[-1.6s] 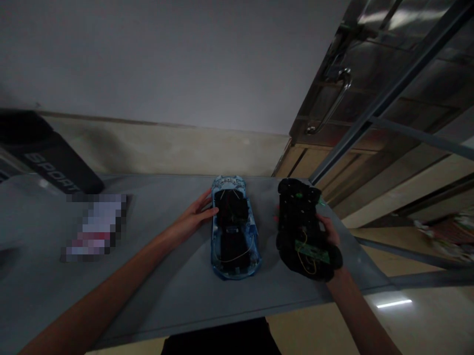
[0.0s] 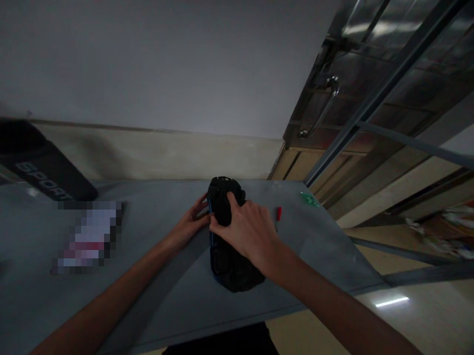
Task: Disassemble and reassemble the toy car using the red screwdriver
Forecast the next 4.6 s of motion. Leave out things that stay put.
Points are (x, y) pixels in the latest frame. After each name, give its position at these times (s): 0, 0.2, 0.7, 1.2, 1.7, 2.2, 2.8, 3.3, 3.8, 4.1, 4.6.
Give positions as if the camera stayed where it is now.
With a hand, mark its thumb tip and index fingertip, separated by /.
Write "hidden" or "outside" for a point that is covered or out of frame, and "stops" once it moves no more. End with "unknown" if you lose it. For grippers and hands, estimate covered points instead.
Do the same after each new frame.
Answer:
right hand: (215, 216)/(229, 202) (214, 216)/(228, 201) (222, 206)/(232, 199) (245, 208)/(249, 208) (251, 215)/(251, 219) (253, 216)/(251, 219) (244, 219)/(247, 218) (245, 219)/(249, 213) (264, 207)/(266, 207) (272, 216)/(272, 218) (271, 219)/(271, 220)

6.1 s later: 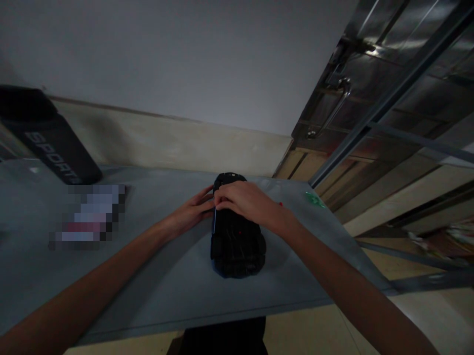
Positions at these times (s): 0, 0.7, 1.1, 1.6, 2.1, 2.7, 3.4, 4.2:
red screwdriver: (281, 205) (281, 205) (286, 211) (286, 190) (306, 189) (292, 187) (291, 185) (290, 183)
right hand: (216, 206)/(219, 209) (275, 193)/(274, 194) (275, 206)/(272, 204) (269, 185)/(271, 178) (265, 191)/(267, 184) (262, 191)/(262, 184) (258, 193)/(259, 182) (257, 194)/(256, 182)

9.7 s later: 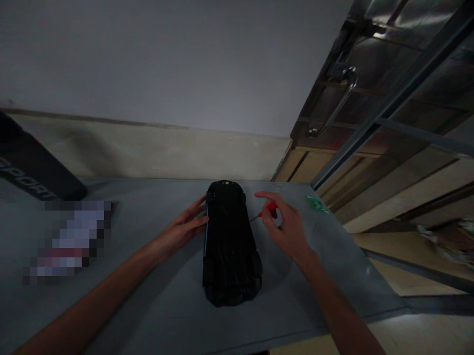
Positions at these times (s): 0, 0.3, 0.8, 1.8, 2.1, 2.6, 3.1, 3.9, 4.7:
red screwdriver: (267, 209) (266, 207) (219, 203) (207, 209) (206, 204) hidden hidden hidden (208, 209)
left hand: (210, 216)/(211, 195) (211, 216)/(210, 195) (211, 216)/(212, 194) (209, 218)/(213, 203) (209, 218)/(213, 200) (210, 218)/(212, 208) (208, 219)/(211, 205) (208, 219)/(211, 211) (211, 219)/(214, 203)
right hand: (261, 208)/(252, 200) (258, 205)/(252, 202) (215, 210)/(216, 212) (203, 214)/(199, 213) (203, 205)/(201, 208) (199, 210)/(199, 211) (201, 207)/(202, 208) (197, 212)/(197, 212) (202, 207)/(199, 205)

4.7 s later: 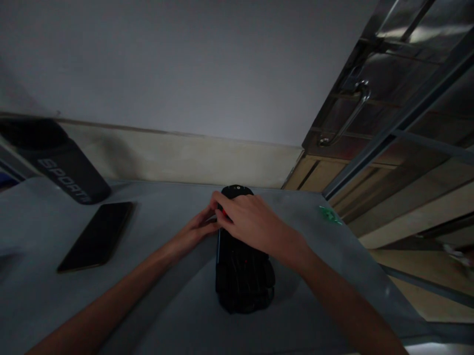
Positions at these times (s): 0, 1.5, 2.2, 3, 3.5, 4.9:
red screwdriver: (223, 213) (268, 224) (267, 222) stops
left hand: (225, 223)/(227, 208) (211, 220)/(218, 213) (209, 220)/(217, 214) (209, 219)/(217, 213) (203, 214)/(213, 205) (169, 201)/(160, 190)
right hand: (218, 210)/(214, 209) (266, 210)/(259, 212) stops

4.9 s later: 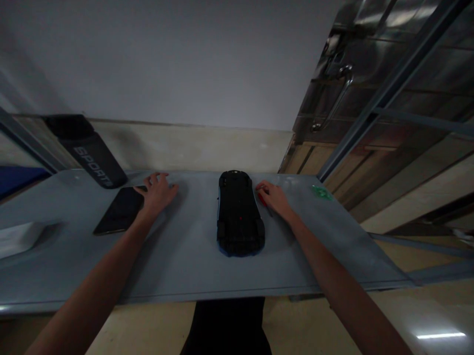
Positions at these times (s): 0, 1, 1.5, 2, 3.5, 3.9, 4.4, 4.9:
red screwdriver: (264, 199) (263, 199) (263, 202) (263, 186) (261, 184) stops
left hand: (176, 185)/(168, 177) (208, 184)/(213, 176) (224, 193)/(217, 180) (224, 193)/(220, 181) stops
right hand: (261, 190)/(255, 192) (258, 191)/(254, 191) (259, 196)/(254, 193) (261, 177)/(261, 176) (259, 179)/(258, 179) (259, 180)/(258, 178) (254, 181)/(252, 172) (254, 182)/(252, 175)

